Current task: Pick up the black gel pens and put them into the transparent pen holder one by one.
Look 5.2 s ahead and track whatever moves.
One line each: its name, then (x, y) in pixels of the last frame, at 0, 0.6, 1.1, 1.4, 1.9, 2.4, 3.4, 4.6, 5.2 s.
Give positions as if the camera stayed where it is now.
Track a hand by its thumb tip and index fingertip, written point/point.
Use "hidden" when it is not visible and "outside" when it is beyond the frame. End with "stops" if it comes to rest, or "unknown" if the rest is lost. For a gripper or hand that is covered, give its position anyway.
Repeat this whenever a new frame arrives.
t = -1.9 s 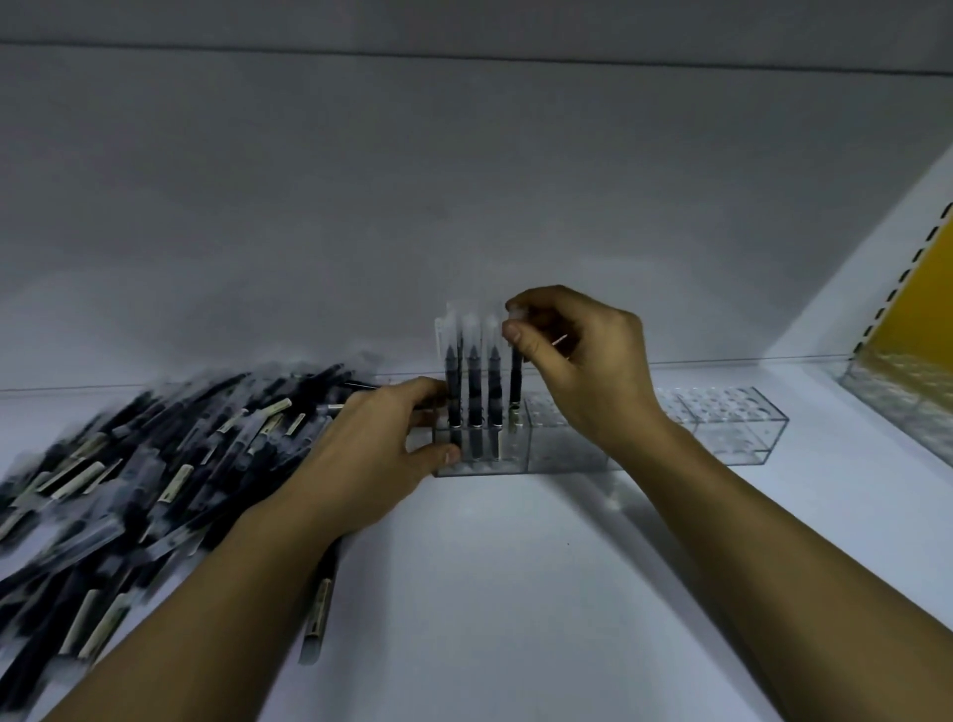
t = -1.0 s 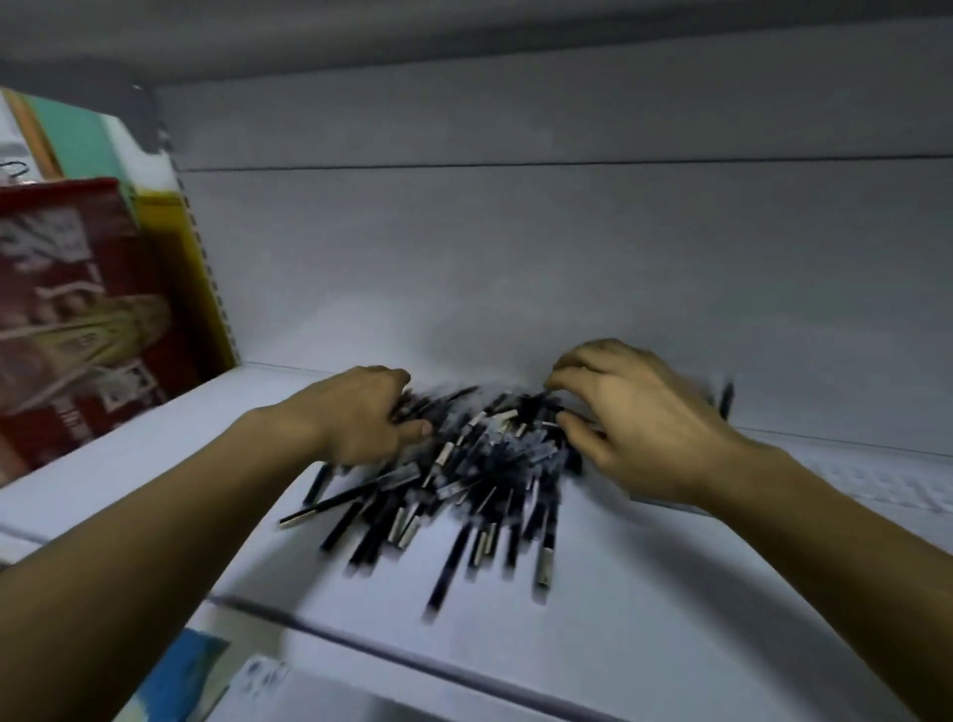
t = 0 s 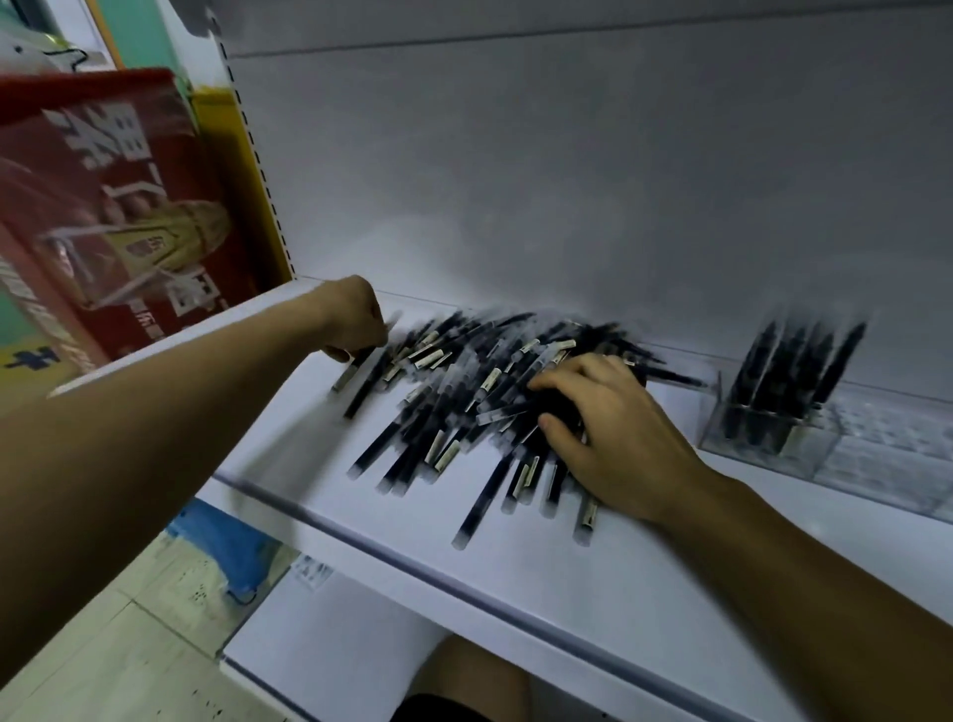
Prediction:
bunch of black gel pens: (366, 362) (377, 364) (360, 325) (373, 340) (397, 331) (384, 295) (838, 248) (735, 397) (708, 351)
black gel pen: hidden hidden hidden hidden hidden hidden (911, 423) outside (938, 332)
left hand: (382, 337)/(375, 343) (406, 365)/(392, 361) (385, 332)/(379, 337) (407, 354)/(402, 344) (437, 345)/(415, 333) (422, 295)/(412, 289) (919, 199)/(899, 205) (776, 440)/(797, 418) (748, 367)/(769, 375)
right hand: (542, 411)/(531, 376) (540, 407)/(529, 379) (540, 409)/(529, 379) (538, 407)/(529, 378) (537, 408)/(528, 381) (538, 407)/(527, 378) (876, 466)/(878, 382) outside (937, 303)/outside

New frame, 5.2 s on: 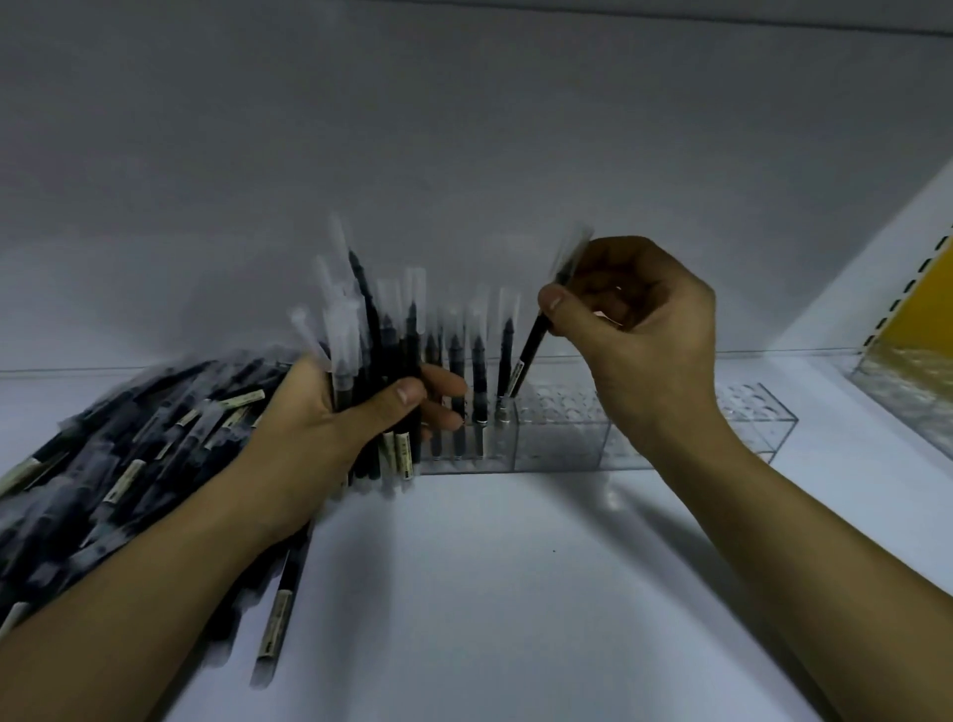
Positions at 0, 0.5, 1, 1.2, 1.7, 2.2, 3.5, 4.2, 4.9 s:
bunch of black gel pens: (372, 380) (354, 368) (355, 370) (370, 375) (369, 389) (364, 375) (406, 392) (396, 393) (395, 395)
black gel pen: (542, 323) (507, 362) (497, 379) (497, 379) (497, 379) (497, 379) hidden hidden hidden
black gel pen: hidden hidden (410, 343) (440, 367) (519, 347) (540, 344) hidden hidden hidden
black gel pen: hidden hidden hidden hidden hidden hidden (454, 399) (575, 309) (521, 352)
left hand: (412, 389)/(440, 388) (389, 364)/(410, 344) (398, 366)/(417, 355) (416, 385)/(433, 359) (412, 383)/(418, 380) (402, 378)/(435, 355) (442, 403)/(466, 367) (432, 390)/(451, 375) (432, 391)/(454, 373)
right hand: (544, 292)/(567, 266) (498, 339)/(521, 304) (491, 346)/(525, 306) (487, 332)/(497, 296) (574, 266)/(572, 279) (556, 273)/(571, 270) (495, 354)/(480, 317) (614, 252)/(608, 242) (526, 293)/(529, 259)

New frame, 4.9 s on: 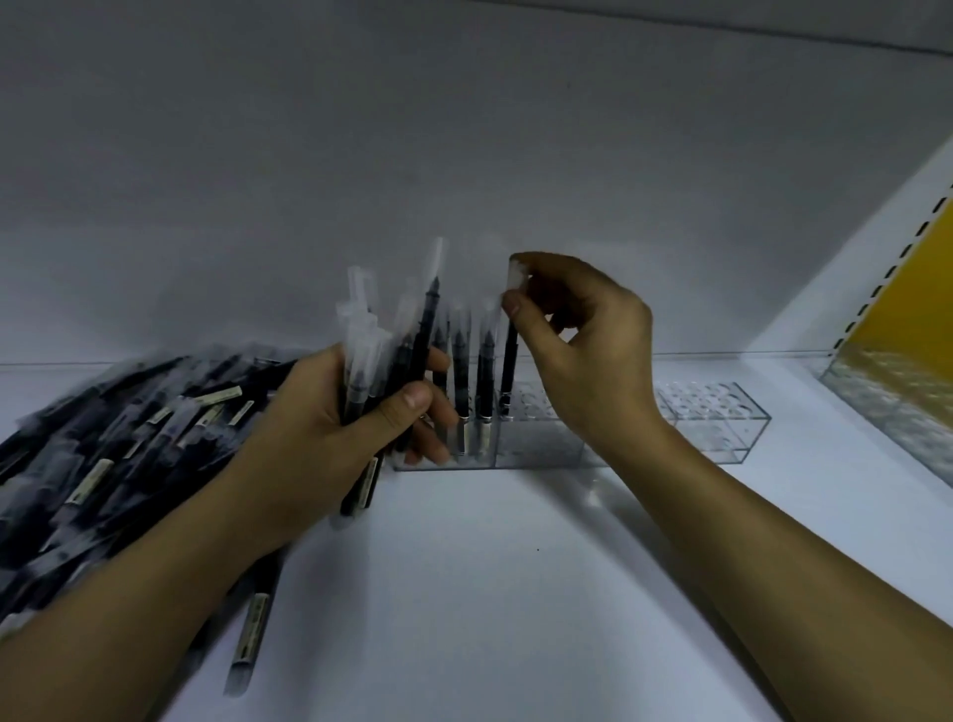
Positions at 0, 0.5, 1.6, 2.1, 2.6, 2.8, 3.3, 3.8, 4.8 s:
bunch of black gel pens: (381, 392) (397, 405) (388, 406) (387, 406) (394, 430) (389, 435) (380, 414) (377, 414) (410, 418)
black gel pen: (424, 332) (453, 353) (551, 322) (509, 369) hidden hidden hidden hidden hidden
black gel pen: hidden hidden hidden hidden (430, 422) (446, 413) (523, 342) (569, 317) (514, 368)
left hand: (419, 387)/(441, 370) (434, 399)/(457, 387) (431, 403)/(443, 411) (430, 407)/(442, 412) (444, 416)/(452, 451) (437, 410)/(462, 421) (418, 397)/(440, 392) (443, 409)/(439, 371) (438, 424)/(482, 397)
right hand: (515, 291)/(518, 257) (526, 293)/(526, 262) (586, 261)/(581, 243) (516, 319)/(512, 263) (455, 364)/(459, 323) (471, 345)/(489, 329) (579, 271)/(555, 258) (605, 248)/(602, 222) (511, 318)/(512, 277)

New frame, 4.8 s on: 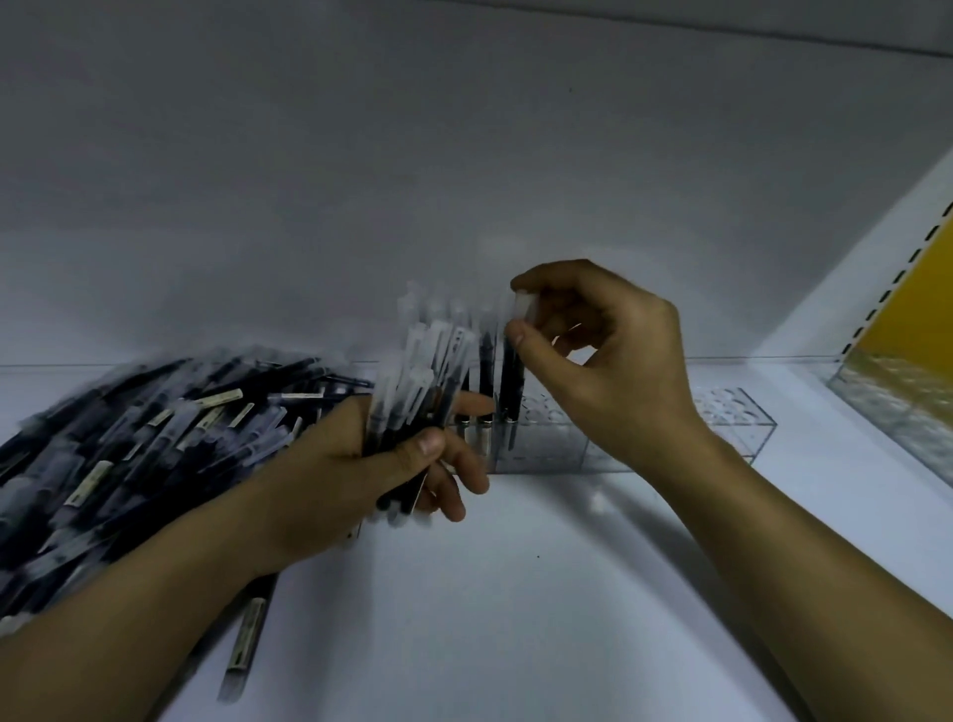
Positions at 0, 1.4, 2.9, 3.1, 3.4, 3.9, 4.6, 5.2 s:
bunch of black gel pens: (410, 421) (385, 406) (406, 416) (409, 415) (399, 418) (389, 427) (398, 414) (404, 416)
black gel pen: hidden (586, 315) (499, 352) (499, 352) (499, 352) (499, 352) (499, 352) hidden
black gel pen: hidden hidden (446, 386) (448, 387) (446, 388) (513, 354) (539, 334) (500, 365)
left hand: (438, 428)/(483, 401) (432, 435)/(442, 427) (444, 420)/(431, 445) (443, 418)/(433, 446) (440, 415)/(443, 447) (429, 407)/(466, 417) (429, 437)/(437, 445) (440, 433)/(435, 448)
right hand: (513, 321)/(514, 280) (632, 246)/(633, 239) (597, 261)/(570, 300) (583, 280)/(549, 328) (519, 310)/(502, 306) (553, 282)/(552, 277) (561, 277)/(573, 255) (493, 323)/(507, 282)

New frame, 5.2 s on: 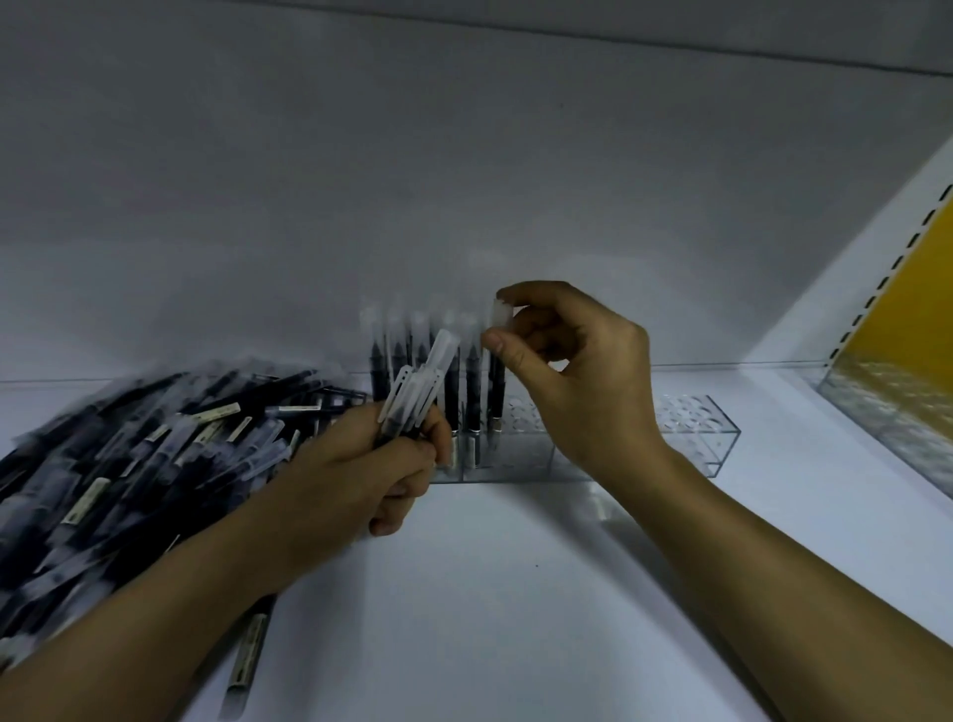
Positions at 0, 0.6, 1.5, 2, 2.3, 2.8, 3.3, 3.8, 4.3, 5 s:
bunch of black gel pens: (402, 429) (392, 450) (381, 440) (389, 443) (397, 448) (384, 461) hidden hidden hidden hidden
black gel pen: (421, 399) (429, 415) (548, 333) (506, 381) (499, 387) (499, 387) (499, 387) (499, 387) hidden hidden
black gel pen: hidden hidden hidden (408, 421) (416, 425) (439, 415) (557, 348) (543, 339) (522, 371) (518, 380)
black gel pen: hidden hidden hidden hidden hidden hidden (401, 451) (432, 454) (435, 455) (503, 385)
left hand: (438, 445)/(433, 459) (421, 458)/(440, 444) (428, 416)/(441, 450) (417, 438)/(425, 457) (435, 436)/(438, 458) (438, 426)/(458, 450) (426, 475)/(447, 453) (449, 458)/(475, 457) (434, 445)/(465, 440) (477, 483)/(487, 475)
right hand: (489, 334)/(501, 295) (466, 371)/(454, 347) (591, 268)/(582, 249) (520, 324)/(507, 289) (517, 332)/(511, 295) (472, 369)/(467, 335) (592, 276)/(578, 254) (575, 282)/(565, 249) (532, 324)/(519, 285) (536, 308)/(534, 305)

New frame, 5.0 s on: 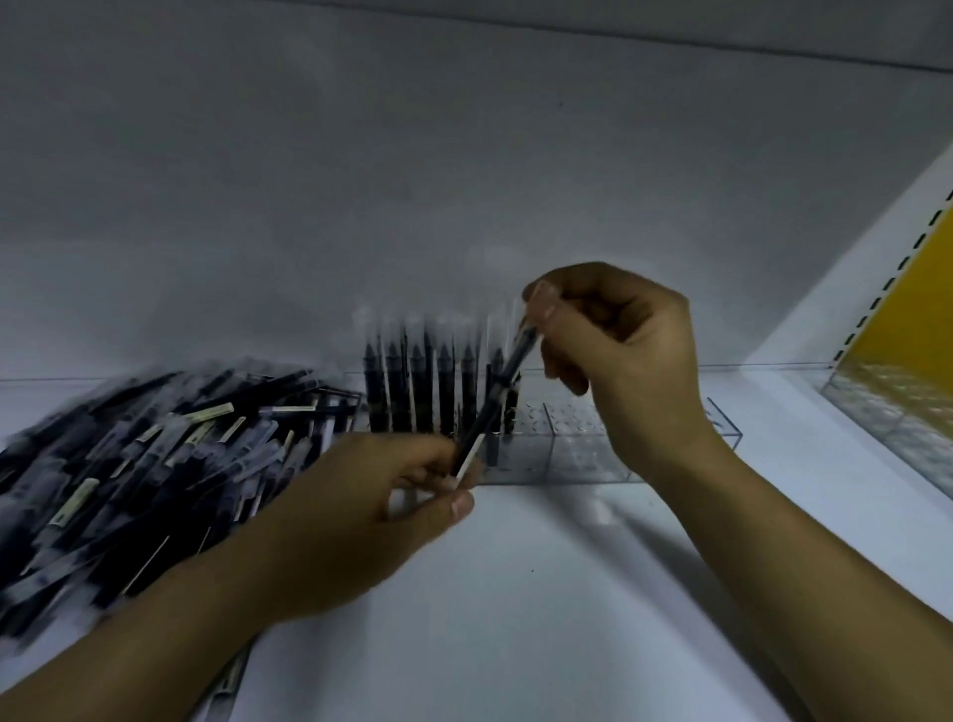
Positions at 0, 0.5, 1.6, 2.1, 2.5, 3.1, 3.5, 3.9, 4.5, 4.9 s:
black gel pen: (499, 387) (552, 347) (518, 395) hidden hidden hidden hidden hidden hidden hidden
bunch of black gel pens: hidden hidden hidden hidden hidden (1, 464) (11, 449) outside outside outside
left hand: (471, 487)/(482, 478) (476, 561)/(508, 506) (472, 564)/(509, 504) (307, 545)/(349, 490) outside (55, 424)/(21, 423) (82, 459)/(49, 456) (57, 447)/(43, 460) outside outside
right hand: (533, 308)/(530, 305) (597, 263)/(587, 266) (522, 322)/(525, 283) (428, 435)/(411, 423) (262, 512)/(254, 507) (247, 516)/(234, 507) (237, 518)/(231, 511) (231, 530)/(219, 518) (232, 534)/(214, 518) (218, 433)/(209, 407)

